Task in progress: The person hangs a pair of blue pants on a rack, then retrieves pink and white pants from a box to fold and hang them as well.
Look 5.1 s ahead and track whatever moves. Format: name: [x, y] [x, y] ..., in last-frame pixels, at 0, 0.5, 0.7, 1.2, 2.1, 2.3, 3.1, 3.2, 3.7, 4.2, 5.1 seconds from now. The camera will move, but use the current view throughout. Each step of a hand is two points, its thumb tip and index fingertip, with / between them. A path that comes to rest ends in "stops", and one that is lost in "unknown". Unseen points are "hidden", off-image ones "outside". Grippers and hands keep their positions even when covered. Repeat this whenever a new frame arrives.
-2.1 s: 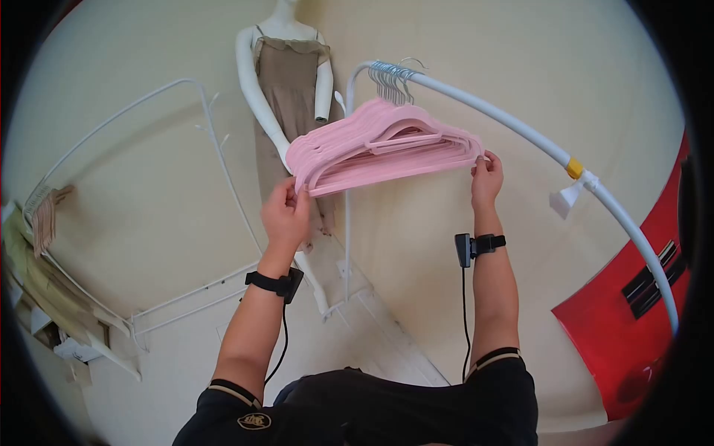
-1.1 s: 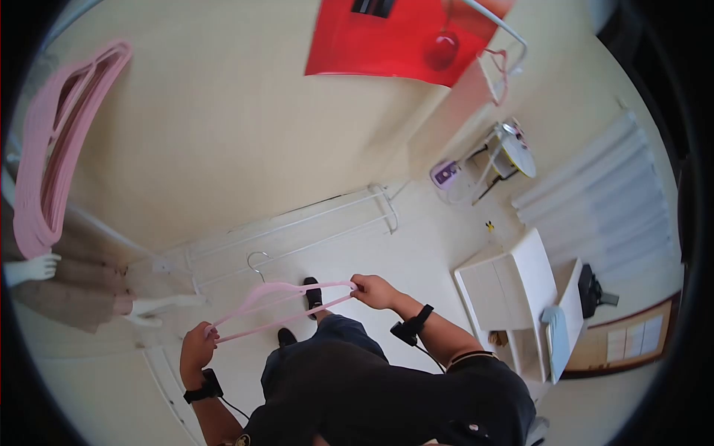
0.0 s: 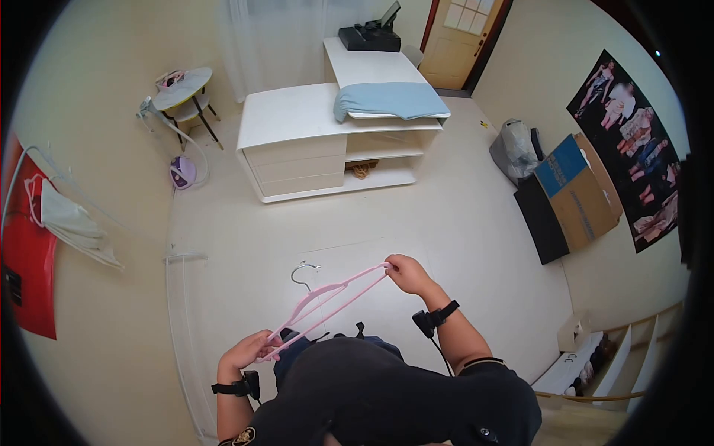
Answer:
pink plastic hanger: [328, 304] [369, 228] [376, 191] [387, 126] [407, 92] stops
light blue pants: [390, 101] [390, 101] [390, 101] [390, 101] [390, 101] [390, 101] [390, 101] [399, 105] [409, 73] [389, 87] [386, 86]
left hand: [266, 334]/[279, 343] [311, 232]/[312, 249] [324, 196]/[317, 212] [380, 147]/[383, 160] [422, 109]/[422, 115] [422, 112]/[421, 117] [425, 109]/[425, 114] [422, 112]/[422, 116] [423, 114]/[420, 118] [423, 113]/[421, 116] [389, 91]/[388, 92]
right hand: [388, 270]/[388, 266] [431, 225]/[431, 221] [441, 213]/[447, 204] [451, 296]/[451, 303] [475, 175]/[474, 178] [469, 156]/[468, 159] [445, 124]/[439, 129] [449, 126]/[443, 128] [444, 83]/[441, 83] [408, 100]/[403, 101] [410, 94]/[411, 95]

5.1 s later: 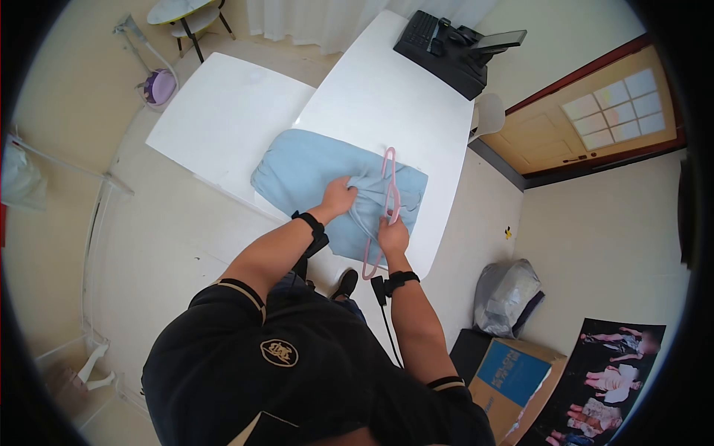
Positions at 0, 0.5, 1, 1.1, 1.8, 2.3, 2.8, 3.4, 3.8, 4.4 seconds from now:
pink plastic hanger: [388, 209] [381, 206] [388, 203] [390, 202] [389, 205] [391, 207] [353, 195] [153, 391] [92, 399] [72, 359]
light blue pants: [340, 192] [315, 191] [307, 181] [302, 178] [307, 185] [310, 188] [287, 188] [211, 341] [131, 346] [105, 336]
left hand: [354, 189]/[356, 187] [243, 194]/[240, 194] [229, 152]/[210, 137] [216, 156]/[198, 147] [237, 192]/[218, 186] [231, 218]/[217, 217] [275, 284]/[241, 255] [269, 357]/[254, 338] [191, 388]/[176, 374] [160, 394]/[150, 389]
right hand: [385, 218]/[390, 215] [375, 217]/[381, 210] [382, 213]/[389, 207] [383, 211]/[389, 207] [383, 211]/[382, 209] [387, 211]/[385, 206] [334, 231]/[333, 183] [162, 410]/[131, 379] [93, 405]/[82, 389] [69, 359]/[67, 355]

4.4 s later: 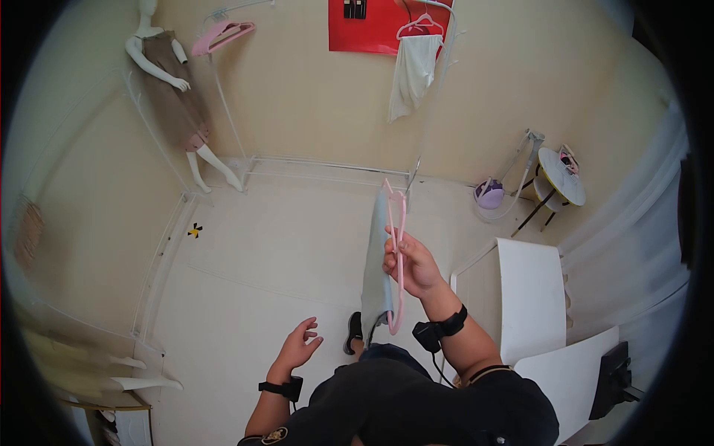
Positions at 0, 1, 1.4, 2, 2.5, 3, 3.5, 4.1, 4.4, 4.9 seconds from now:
pink plastic hanger: [396, 245] [310, 110] [314, 74] [355, 21] [397, 24] [412, 31] [412, 32] [420, 34] stops
light blue pants: [377, 268] [316, 148] [315, 107] [364, 54] [398, 47] [409, 48] [406, 49] [408, 75] stops
left hand: [320, 340]/[315, 322] [291, 130]/[299, 132] [299, 97]/[295, 98] [356, 40]/[352, 41] [396, 32]/[394, 32] [413, 39]/[412, 39] [415, 45]/[413, 38] [403, 72]/[397, 58] [339, 146]/[339, 144] [315, 171]/[311, 175]
right hand: [400, 242]/[388, 230] [346, 124]/[345, 125] [359, 109]/[365, 105] [395, 39]/[398, 31] [411, 46]/[414, 42] [417, 48]/[419, 43] [419, 52]/[422, 45] [424, 86]/[428, 81] [407, 230]/[409, 236] [352, 249]/[352, 254]

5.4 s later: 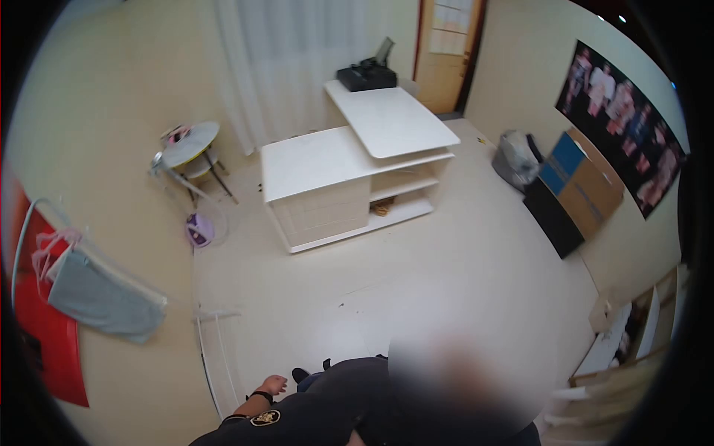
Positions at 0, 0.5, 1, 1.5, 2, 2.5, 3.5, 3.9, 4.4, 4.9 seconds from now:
pink pants: hidden hidden hidden [596, 165] [596, 165] [596, 165] [595, 168] [613, 125] [583, 140] [574, 137]
left hand: [286, 379]/[287, 383] [364, 312]/[359, 314] [447, 275]/[441, 278] [486, 250]/[479, 253] [522, 229]/[518, 232] [537, 194]/[534, 196] [554, 189]/[549, 190] [565, 159]/[562, 156] [572, 139]/[564, 139] [564, 154]/[561, 148]
right hand: [438, 349]/[438, 352] [469, 403]/[466, 404] [499, 385]/[497, 386] [518, 354]/[513, 355] [583, 269]/[582, 270] [590, 246]/[589, 249] [590, 167]/[590, 167] [608, 114]/[609, 116] [576, 141]/[575, 139] [566, 143]/[563, 136]

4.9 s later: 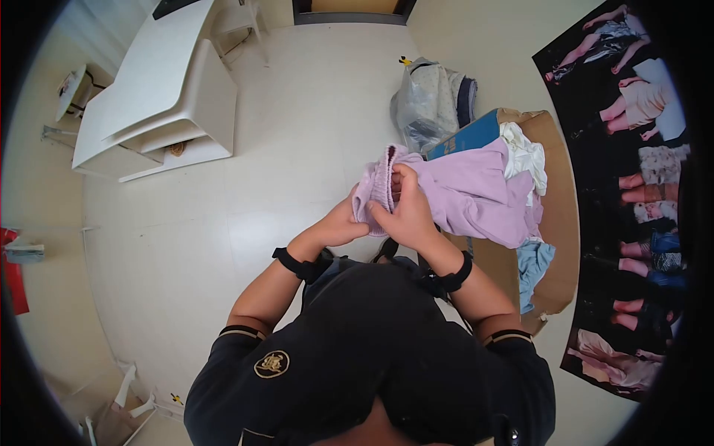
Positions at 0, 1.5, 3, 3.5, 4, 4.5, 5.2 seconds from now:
pink pants: [452, 195] [327, 117] [224, 29] [207, 73] [219, 72] [213, 80] [225, 66]
left hand: [366, 222]/[382, 192] [191, 147]/[199, 142] [116, 115]/[106, 118] [127, 147]/[118, 152] [129, 138]/[123, 140] [135, 144]/[135, 149] [130, 122]/[132, 120]
right hand: [377, 202]/[394, 171] [467, 113]/[446, 99] outside [269, 92]/[269, 92] [284, 62]/[283, 65] [279, 65]/[277, 65] [320, 38]/[315, 36]

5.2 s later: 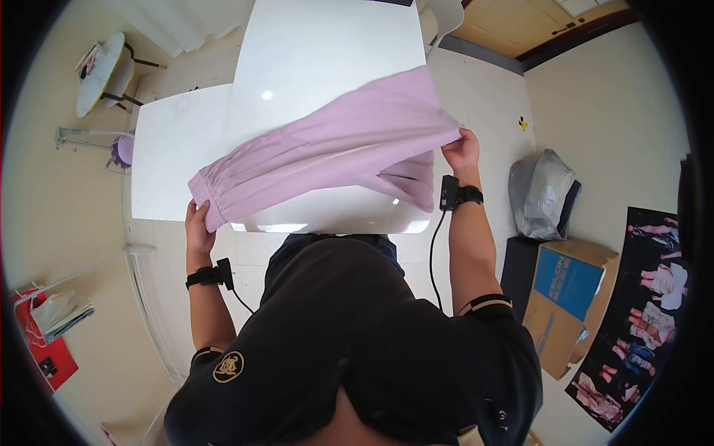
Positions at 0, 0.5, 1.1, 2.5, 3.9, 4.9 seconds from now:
pink pants: [340, 151] [339, 185] [329, 186] [305, 141] [276, 149] [276, 140]
left hand: [205, 201]/[206, 192] [206, 214]/[209, 206] [208, 221]/[208, 214] [175, 191]/[176, 180] [166, 184]/[165, 173] [231, 155]/[221, 141]
right hand: [458, 128]/[452, 121] [436, 209]/[431, 204] [440, 203]/[431, 195] [418, 192]/[416, 195] [392, 171]/[403, 155] [332, 166]/[334, 146]

